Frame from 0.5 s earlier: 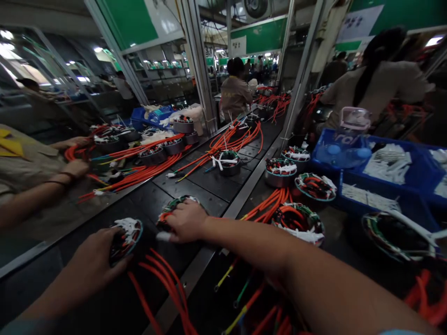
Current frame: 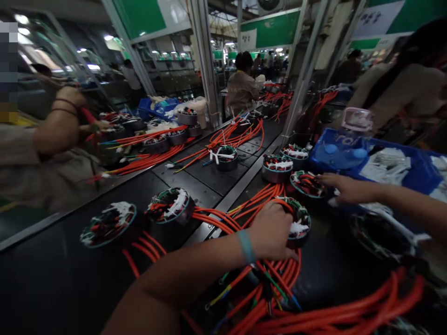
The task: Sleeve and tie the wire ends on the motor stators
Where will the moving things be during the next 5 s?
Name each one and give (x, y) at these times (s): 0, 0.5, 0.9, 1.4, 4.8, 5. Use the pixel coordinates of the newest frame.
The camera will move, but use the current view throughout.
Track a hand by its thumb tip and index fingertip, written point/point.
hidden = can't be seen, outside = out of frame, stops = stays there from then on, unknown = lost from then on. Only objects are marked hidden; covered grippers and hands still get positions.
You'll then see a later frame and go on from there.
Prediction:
motor stator with orange leads: (292, 221) (233, 197) (169, 191) outside stops
motor stator with orange leads: (311, 188) (300, 195) (208, 186) (154, 203) stops
left hand: (299, 261)/(291, 225) (243, 202)/(230, 198) (178, 198)/(170, 192) (244, 181)/(248, 162) unknown
right hand: (318, 190)/(309, 184) (288, 189)/(295, 193) (197, 194)/(205, 187) (289, 152)/(286, 145) outside outside

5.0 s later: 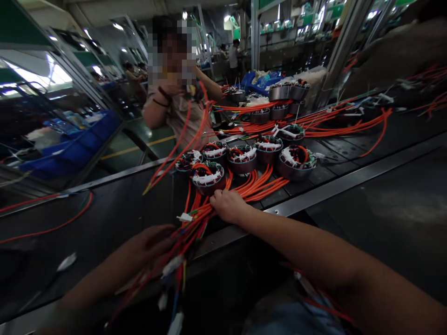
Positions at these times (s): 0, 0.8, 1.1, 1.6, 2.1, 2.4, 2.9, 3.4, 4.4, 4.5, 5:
motor stator with orange leads: (297, 162) (297, 162) (297, 162) (297, 162) (286, 162) (283, 158) (282, 159) hidden hidden hidden hidden
left hand: (173, 242)/(173, 227) (147, 215)/(153, 205) (166, 222)/(154, 210) (148, 200)/(148, 197) unknown
right hand: (216, 205)/(215, 205) (216, 209)/(203, 199) (225, 208)/(216, 195) (229, 212)/(217, 198) (281, 187)/(291, 158) (281, 181)/(285, 150) (370, 218)/(373, 185) unknown

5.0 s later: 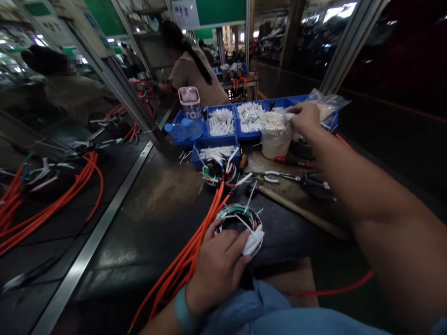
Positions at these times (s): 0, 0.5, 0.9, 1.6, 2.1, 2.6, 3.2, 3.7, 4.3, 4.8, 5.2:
motor stator with orange leads and white sleeves: (239, 232) (240, 240) (240, 242) (241, 244) (241, 241) (242, 242) (239, 240) (237, 235) (238, 238) (246, 248) (248, 234)
blue-handled scissors: (309, 181) (309, 181) (309, 181) (309, 181) (309, 181) (309, 181) (309, 181) (309, 181) (309, 181) (307, 186) (326, 225)
white cable tie: hidden (283, 292) (276, 305) (262, 278) (261, 280) (260, 261) (255, 244) (252, 232) (250, 222) hidden hidden
left hand: (247, 256)/(254, 235) (244, 259)/(247, 230) (246, 260)/(248, 228) (247, 259)/(242, 221) (247, 260)/(246, 223) (248, 261)/(256, 249) (248, 260)/(250, 244) (258, 264)/(245, 248) (250, 264)/(244, 244) (253, 278)/(250, 259) (258, 262)/(253, 245)
right hand: (288, 113)/(287, 112) outside outside (288, 324)/(274, 324) (283, 334)/(272, 334) (263, 279)/(270, 263) (252, 258)/(259, 259) (249, 241)/(248, 241) (262, 212)/(255, 211) (321, 193)/(308, 177) (328, 239)/(312, 219)

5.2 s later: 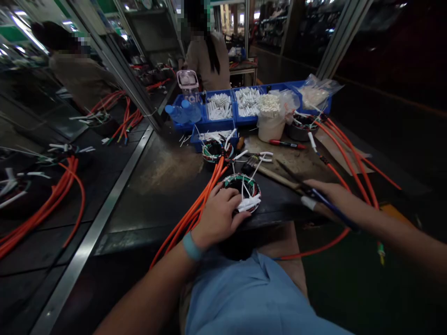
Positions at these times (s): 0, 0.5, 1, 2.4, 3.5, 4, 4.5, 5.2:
blue-handled scissors: (309, 192) (291, 200) (282, 199) (263, 181) (283, 200) (276, 198) (267, 197) (302, 177)
bunch of white tie offcuts: hidden hidden hidden (229, 167) (227, 201) (229, 189) (211, 190) (186, 156)
left hand: (250, 217)/(246, 206) (243, 187)/(238, 179) (250, 185)/(243, 172) (229, 171)/(234, 174) (233, 212)/(228, 212) (241, 187)/(239, 195) (222, 185)/(223, 193) (193, 147)/(197, 153)
right hand: (309, 201)/(297, 187) (300, 199)/(288, 196) (292, 199)/(284, 200) (269, 179)/(262, 177) (295, 197)/(281, 195) (286, 196)/(277, 195) (273, 193)/(267, 193) (308, 180)/(300, 169)

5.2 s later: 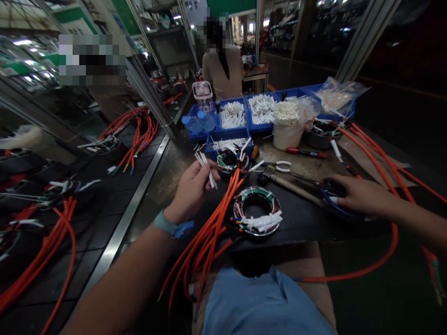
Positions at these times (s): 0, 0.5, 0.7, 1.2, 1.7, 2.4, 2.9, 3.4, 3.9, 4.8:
motor stator with orange leads and white sleeves: (257, 213) (257, 213) (257, 213) (256, 214) (251, 219) (255, 214) (260, 211) (262, 209) (261, 208) (279, 214)
wooden-handled mallet: (297, 190) (297, 190) (291, 182) (301, 210) (266, 210) (305, 179) (321, 187) stops

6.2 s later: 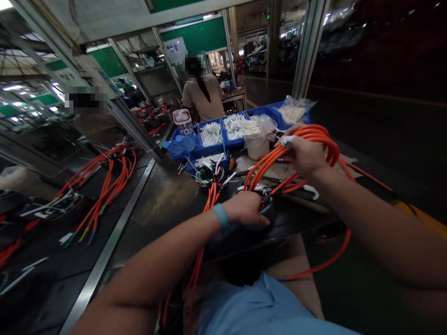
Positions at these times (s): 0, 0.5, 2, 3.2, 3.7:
motor stator with orange leads and white sleeves: (256, 207) (241, 198) (235, 215) (230, 234) (154, 208)
left hand: (269, 224)/(257, 213) (266, 227)/(263, 223) (229, 243)/(221, 231) (211, 245)/(210, 222) (160, 216)/(151, 203)
right hand: (282, 139)/(283, 140) (266, 228)/(248, 211) unknown

